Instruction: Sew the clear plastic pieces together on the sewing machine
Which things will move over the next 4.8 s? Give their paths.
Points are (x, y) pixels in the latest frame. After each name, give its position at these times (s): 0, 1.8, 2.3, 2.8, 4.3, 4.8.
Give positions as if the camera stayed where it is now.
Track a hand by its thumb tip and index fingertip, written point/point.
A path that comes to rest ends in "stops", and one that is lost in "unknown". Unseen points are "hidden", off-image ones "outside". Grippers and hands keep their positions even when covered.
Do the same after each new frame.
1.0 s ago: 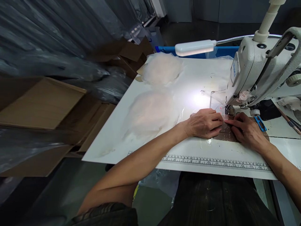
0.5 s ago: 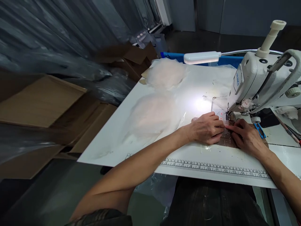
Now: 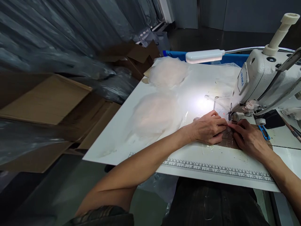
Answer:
translucent plastic piece: (226, 126) (222, 114) (222, 106) (223, 101) hidden hidden
translucent plastic piece: hidden hidden hidden hidden (209, 155) (205, 133)
left hand: (221, 134)/(223, 133) (226, 129)/(227, 117) (224, 129)/(228, 114) (224, 109)/(227, 113) (212, 156)/(215, 154) (204, 129)/(203, 129)
right hand: (235, 131)/(228, 124) (243, 123)/(243, 123) (243, 125)/(246, 128) (243, 128)/(240, 126) unknown

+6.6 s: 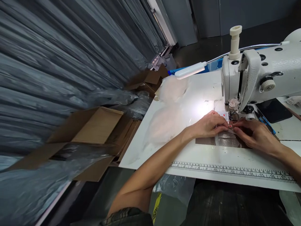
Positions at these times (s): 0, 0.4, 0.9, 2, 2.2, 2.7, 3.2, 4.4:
translucent plastic piece: (227, 134) (223, 138) (217, 128) (222, 129) (222, 130) (224, 131) (223, 129) (224, 131)
left hand: (228, 129)/(228, 131) (219, 122)/(219, 125) (224, 108)/(223, 104) (222, 132)/(223, 133) (222, 133)/(224, 133) (224, 135)/(225, 133) (222, 134)/(223, 135) (223, 135)/(224, 136)
right hand: (235, 128)/(231, 127) (229, 134)/(232, 143) (230, 127)/(227, 125) (234, 140)/(225, 136) (235, 139)/(225, 135) (237, 137)/(226, 135) (235, 128)/(228, 123) (237, 133)/(228, 134)

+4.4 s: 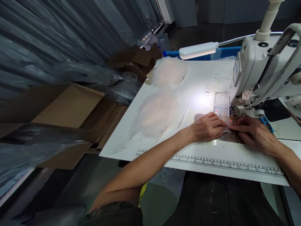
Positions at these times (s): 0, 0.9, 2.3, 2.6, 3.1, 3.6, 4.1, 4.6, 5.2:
translucent plastic piece: (224, 126) (224, 126) (224, 120) (224, 120) (224, 119) (226, 123) (226, 123) (225, 118) (224, 112)
left hand: (223, 130)/(223, 131) (226, 135)/(222, 122) (224, 118)/(228, 113) (224, 118)/(228, 112) (224, 118)/(225, 114) (223, 129)/(224, 127) (222, 129)/(223, 128) (222, 128)/(224, 124) (224, 126)/(225, 119)
right hand: (239, 129)/(228, 129) (238, 130)/(228, 129) (237, 127)/(228, 123) (237, 126)/(228, 123) (238, 126)/(229, 122) (238, 126)/(229, 121) (238, 126)/(229, 122) (237, 125)/(230, 119) (235, 124)/(230, 117)

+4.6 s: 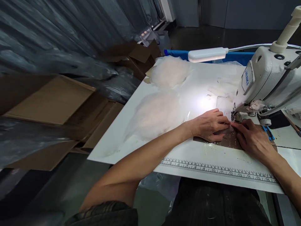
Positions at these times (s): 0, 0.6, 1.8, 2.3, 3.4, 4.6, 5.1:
translucent plastic piece: (228, 123) (227, 117) (224, 111) (220, 102) hidden hidden hidden
translucent plastic piece: hidden hidden hidden hidden hidden (215, 149) (196, 117)
left hand: (225, 133)/(227, 130) (227, 132)/(227, 124) (227, 131)/(229, 115) (226, 116)/(224, 103) (163, 119)/(164, 110) (179, 123)/(181, 115) (111, 101)/(126, 107)
right hand: (239, 131)/(232, 124) (238, 130)/(232, 123) (250, 125)/(247, 128) (246, 130)/(243, 125) unknown

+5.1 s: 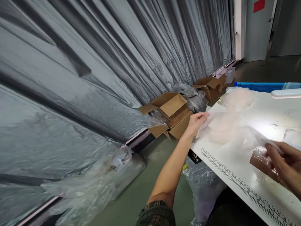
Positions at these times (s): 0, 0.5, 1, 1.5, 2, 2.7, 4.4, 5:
translucent plastic piece: (259, 139) (208, 127) (279, 164) (295, 175) (295, 172) outside (269, 154) hidden
left hand: (210, 112)/(210, 117) (205, 111)/(206, 119) (282, 147)/(279, 145) (292, 170)/(279, 167) (297, 162)/(286, 165) outside (207, 110)/(207, 113) (202, 104)/(200, 106)
right hand: (264, 151)/(255, 146) (241, 141)/(237, 131) (295, 178)/(283, 163) outside unknown

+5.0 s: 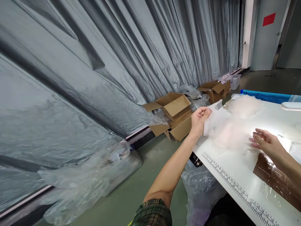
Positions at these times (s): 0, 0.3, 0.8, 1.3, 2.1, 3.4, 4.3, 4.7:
translucent plastic piece: (216, 122) (240, 128) (274, 153) (293, 180) outside (297, 180) outside outside
left hand: (211, 107)/(209, 109) (237, 116)/(232, 113) (280, 145)/(278, 139) (271, 165)/(274, 152) outside (300, 159)/(297, 156) outside outside
right hand: (251, 132)/(253, 129) (259, 146)/(260, 138) (271, 156)/(273, 138) outside outside outside outside outside

